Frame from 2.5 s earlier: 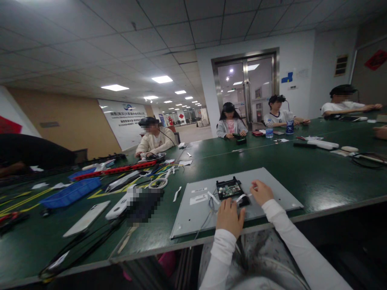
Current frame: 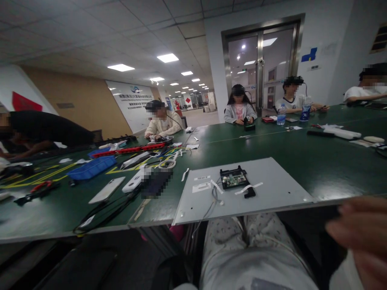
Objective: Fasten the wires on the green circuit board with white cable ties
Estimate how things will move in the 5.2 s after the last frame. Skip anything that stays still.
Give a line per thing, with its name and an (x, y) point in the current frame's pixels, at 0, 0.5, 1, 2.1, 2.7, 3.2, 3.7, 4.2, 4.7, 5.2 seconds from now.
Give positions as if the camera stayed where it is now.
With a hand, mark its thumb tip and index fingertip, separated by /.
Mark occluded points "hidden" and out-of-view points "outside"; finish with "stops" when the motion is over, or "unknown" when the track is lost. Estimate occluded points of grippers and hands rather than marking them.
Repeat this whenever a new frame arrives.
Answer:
white cable tie strip: (184, 174) (184, 174) hidden (185, 172) (194, 160) (214, 161) (217, 162) (221, 166) (222, 166) (222, 169)

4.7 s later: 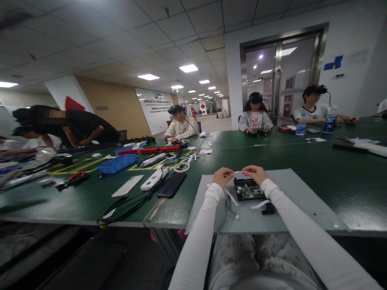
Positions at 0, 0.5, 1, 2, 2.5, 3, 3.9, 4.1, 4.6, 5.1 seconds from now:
white cable tie strip: (238, 172) (238, 176) (238, 178) (236, 180) stops
left hand: (234, 175)/(234, 173) (233, 179)/(233, 177) (232, 182)/(232, 180) (231, 182)/(232, 181) stops
right hand: (244, 173)/(243, 171) (245, 175)/(243, 174) (244, 176)/(243, 175) (243, 179)/(240, 176) (243, 181)/(240, 177) (243, 181)/(239, 177) (240, 182)/(238, 180) stops

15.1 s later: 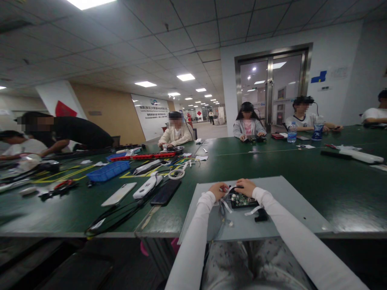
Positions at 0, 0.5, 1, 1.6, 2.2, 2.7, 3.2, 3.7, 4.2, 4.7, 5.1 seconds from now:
left hand: (223, 195)/(229, 189) (227, 191)/(225, 188) (227, 193)/(226, 189) (224, 195)/(227, 190) (222, 196)/(227, 190) (226, 192)/(225, 190) (226, 194)/(226, 190) (225, 194)/(224, 186) (226, 197)/(226, 187) (227, 190)/(227, 185) (229, 185)/(228, 182)
right hand: (235, 190)/(235, 187) (235, 190)/(234, 185) (235, 190)/(233, 187) (235, 190)/(234, 187) (235, 190)/(235, 187) (235, 190)/(233, 186) (235, 190)/(234, 187) (235, 188)/(235, 182) (232, 193)/(230, 188) (229, 202)/(227, 195) (226, 201)/(225, 196)

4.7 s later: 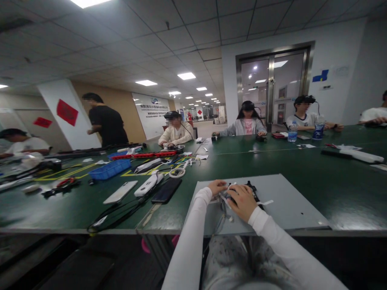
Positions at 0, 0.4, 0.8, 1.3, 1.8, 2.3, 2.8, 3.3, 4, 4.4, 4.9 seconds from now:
left hand: (227, 189)/(226, 184) (228, 184)/(228, 181) (218, 235)/(223, 204) (209, 235)/(215, 211) (212, 213)/(214, 198) (219, 187)/(215, 182) stops
right hand: (229, 201)/(226, 194) (226, 200)/(225, 195) (263, 232)/(258, 225) (284, 227)/(279, 227) (266, 215)/(261, 212) (231, 199)/(224, 191) (231, 201)/(225, 197) (232, 197)/(227, 195) (231, 201)/(225, 196) (231, 200)/(226, 198) (232, 198)/(228, 197)

